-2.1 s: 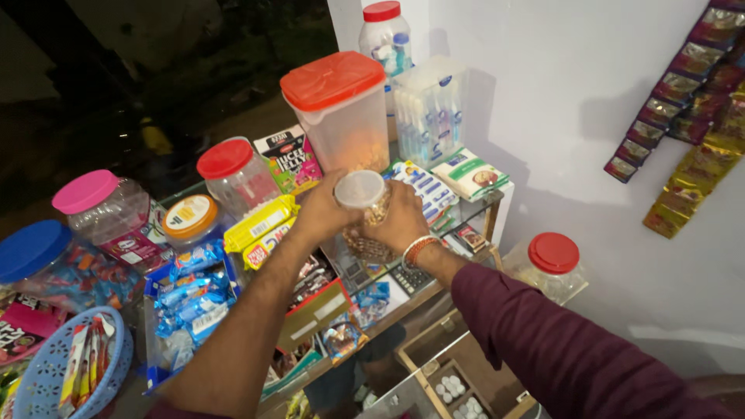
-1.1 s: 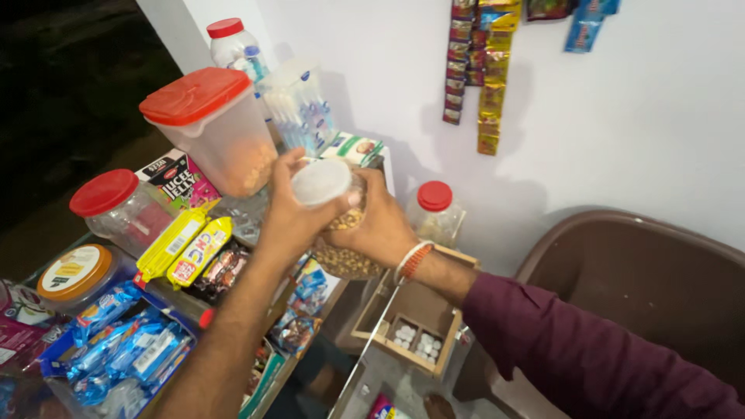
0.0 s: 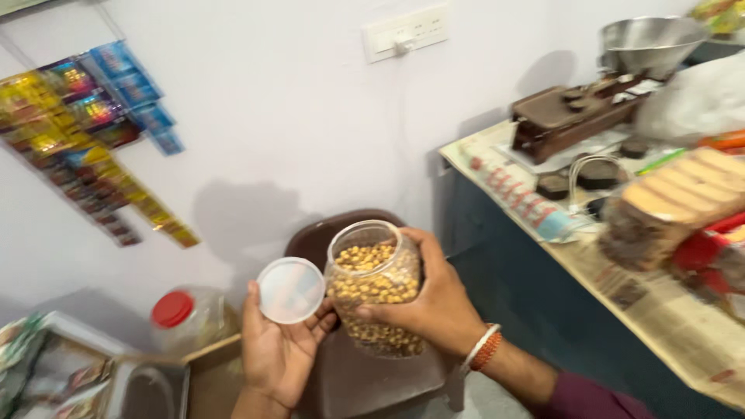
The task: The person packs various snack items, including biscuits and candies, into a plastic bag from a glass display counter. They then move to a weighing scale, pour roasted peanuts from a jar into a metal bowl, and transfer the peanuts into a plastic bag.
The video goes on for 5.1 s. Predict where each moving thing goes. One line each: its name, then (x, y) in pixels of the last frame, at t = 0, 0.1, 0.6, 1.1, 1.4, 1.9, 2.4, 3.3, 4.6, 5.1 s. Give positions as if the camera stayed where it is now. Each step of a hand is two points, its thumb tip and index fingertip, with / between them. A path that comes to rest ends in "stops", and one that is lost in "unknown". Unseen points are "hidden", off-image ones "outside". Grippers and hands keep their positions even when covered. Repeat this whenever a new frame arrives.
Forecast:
clear jar of roasted peanuts: (377, 291) (434, 261) (696, 169) outside outside outside outside outside outside (710, 25)
round translucent jar lid: (290, 290) (346, 263) (568, 206) (668, 184) stops
left hand: (248, 281)/(301, 269) (309, 255)/(356, 248) (557, 185)/(565, 197) (678, 174)/(669, 164) (733, 162)/(732, 153) outside outside (710, 16)/(713, 9) (685, 68)/(691, 51) (681, 32)/(690, 16)
right hand: (362, 311)/(396, 233) (421, 279)/(455, 209) (675, 180)/outside outside outside outside outside outside outside outside

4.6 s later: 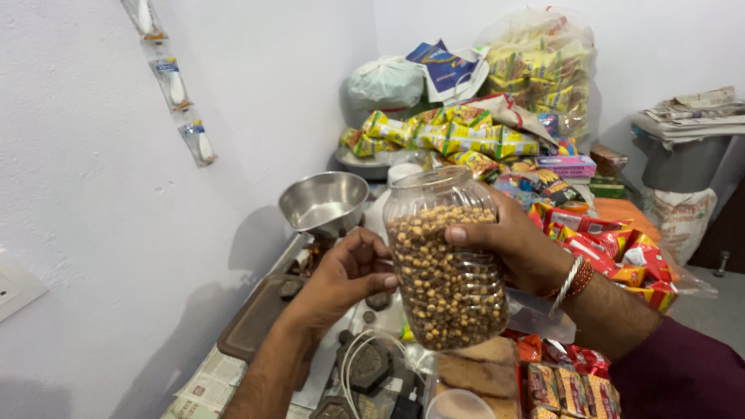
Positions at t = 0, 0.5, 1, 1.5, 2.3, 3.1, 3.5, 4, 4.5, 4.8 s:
clear jar of roasted peanuts: (447, 258) (385, 239) (358, 247) (355, 263) (377, 244) (388, 270) (397, 270) (394, 269) (395, 269) (403, 264)
small clear plastic bag: (382, 274) (246, 184) (210, 136) (198, 148) (236, 196) (268, 252) (284, 260) (281, 257) (282, 254) (292, 254)
medium dark metal weight: (290, 289) (290, 289) (290, 289) (290, 289) (290, 289) (287, 287) (285, 285) (278, 285) (281, 286) (322, 278)
small dark metal weight: (303, 303) (303, 303) (303, 303) (303, 303) (303, 303) (303, 303) (292, 301) (285, 282) (286, 283) (326, 275)
left hand: (391, 283)/(382, 256) (357, 218)/(355, 202) (332, 171)/(332, 169) (324, 170)/(322, 148) (298, 218)/(303, 198) (300, 319)/(306, 291) (291, 315)/(299, 297) (291, 299)/(296, 272) (300, 303)/(300, 275) (339, 297)/(335, 272)
right hand: (451, 234)/(430, 195) (386, 213)/(379, 178) (349, 247)/(361, 196) (346, 267)/(356, 217) (368, 246)/(384, 195) (378, 264)/(402, 224) (389, 266)/(411, 227) (386, 266)/(408, 227) (387, 266)/(408, 226) (396, 260)/(416, 222)

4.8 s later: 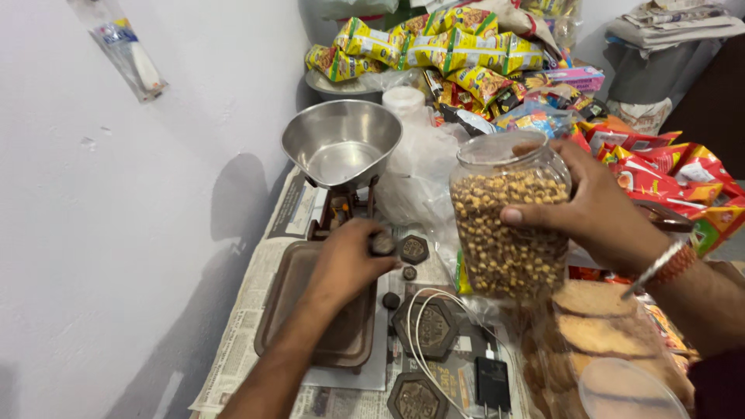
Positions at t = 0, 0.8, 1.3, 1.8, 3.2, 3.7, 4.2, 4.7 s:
clear jar of roasted peanuts: (510, 218) (536, 198) (535, 202) (514, 219) (481, 242) (464, 244) (450, 258) (440, 266)
small clear plastic bag: (442, 239) (469, 228) (469, 235) (449, 238) (385, 202) (397, 148) (378, 180) (383, 195)
medium dark metal weight: (380, 247) hidden hidden (414, 239) stops
small dark metal weight: (383, 242) hidden hidden (414, 230) stops
left hand: (396, 265)/(382, 234) (410, 251)/(407, 240) (429, 261)/(421, 248) (341, 272)/(327, 255) (361, 168)/(379, 165) (360, 150)/(360, 133) (338, 177)/(331, 169) (419, 159)/(384, 138)
right hand: (510, 215)/(514, 158) (535, 200)/(546, 143) (535, 202)/(545, 143) (519, 228)/(515, 162) (491, 254)/(460, 179) (477, 262)/(448, 158) (459, 285)/(430, 188) (453, 303)/(422, 202)

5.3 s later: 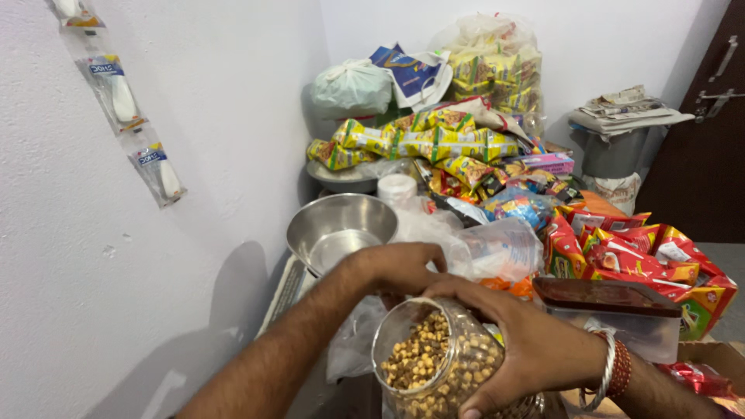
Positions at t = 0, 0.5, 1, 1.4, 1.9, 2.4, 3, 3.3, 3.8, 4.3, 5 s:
clear jar of roasted peanuts: (448, 367) (442, 340) (437, 266) (438, 212) (420, 184) (403, 179) (399, 177) (395, 179) (393, 181) (397, 188) (413, 187)
small clear plastic bag: (367, 326) (401, 249) (340, 228) (344, 232) (353, 233) (354, 236) (352, 236) (351, 236) (351, 240) stops
left hand: (446, 285)/(438, 272) (409, 226)/(412, 207) (314, 177)/(331, 183) (315, 213)/(326, 212) (335, 224)/(335, 188) (334, 229)/(325, 190) (329, 234)/(317, 190) (328, 236)/(316, 191) (325, 243)/(311, 196) (326, 245)/(313, 200) (328, 236)/(325, 204)
right hand: (472, 416)/(429, 297) (453, 381)/(421, 270) (430, 264)/(417, 203) (413, 216)/(422, 153) (399, 197)/(383, 142) (385, 199)/(362, 151) (382, 196)/(357, 148) (381, 200)/(358, 152) (378, 204)/(354, 156) (374, 206)/(359, 150) (388, 199)/(380, 144)

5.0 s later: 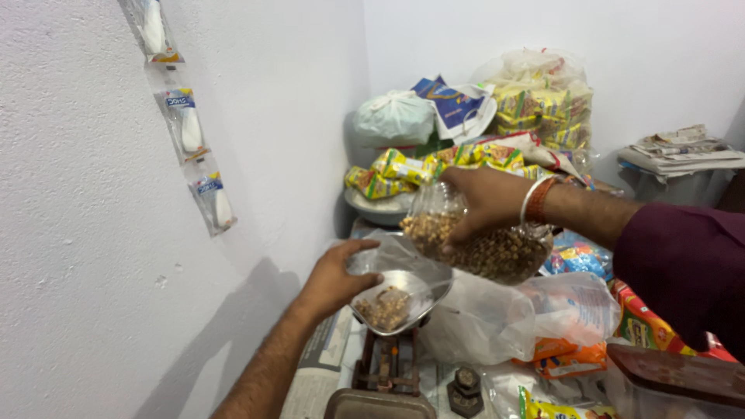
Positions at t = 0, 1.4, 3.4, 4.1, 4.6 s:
clear jar of roasted peanuts: (480, 236) (564, 239) (540, 263) (536, 313) (531, 330)
small clear plastic bag: (396, 283) (389, 289) (389, 289) (396, 292) (383, 291)
left hand: (381, 281)/(378, 245) (486, 317)/(440, 328) outside (384, 262)/(387, 255) (394, 313)/(403, 307)
right hand: (452, 248)/(443, 186) (539, 233)/(548, 179) (509, 267)/(530, 189) (512, 318)/(525, 236) (505, 332)/(516, 254)

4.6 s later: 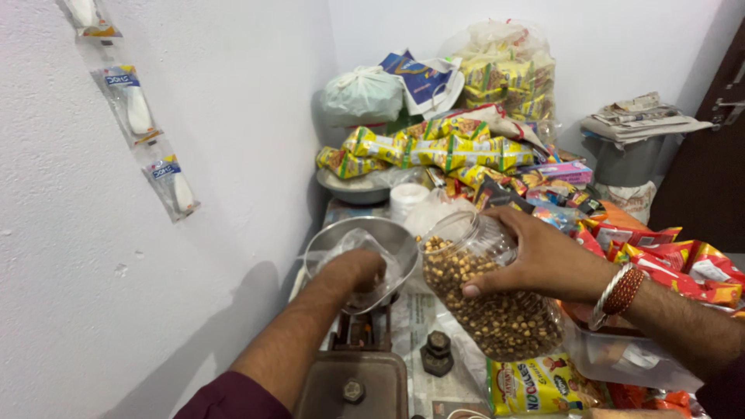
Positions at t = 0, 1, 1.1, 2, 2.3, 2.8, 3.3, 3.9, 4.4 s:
clear jar of roasted peanuts: (489, 287) (464, 297) (465, 298) (459, 306) (454, 304) (452, 298) (448, 298) (468, 303) (490, 309)
left hand: (369, 287)/(377, 281) (369, 240)/(371, 233) (360, 243)/(362, 238) (348, 231)/(344, 229) (376, 225)/(373, 223) (432, 212)/(428, 215) (400, 248)/(398, 246) (372, 262)/(365, 255) (364, 224)/(356, 216)
right hand: (464, 291)/(476, 220) (439, 299)/(453, 239) (439, 301)/(455, 239) (435, 308)/(449, 244) (428, 306)/(441, 245) (439, 299)/(448, 241) (435, 300)/(444, 243) (457, 302)/(472, 245) (480, 311)/(486, 257)

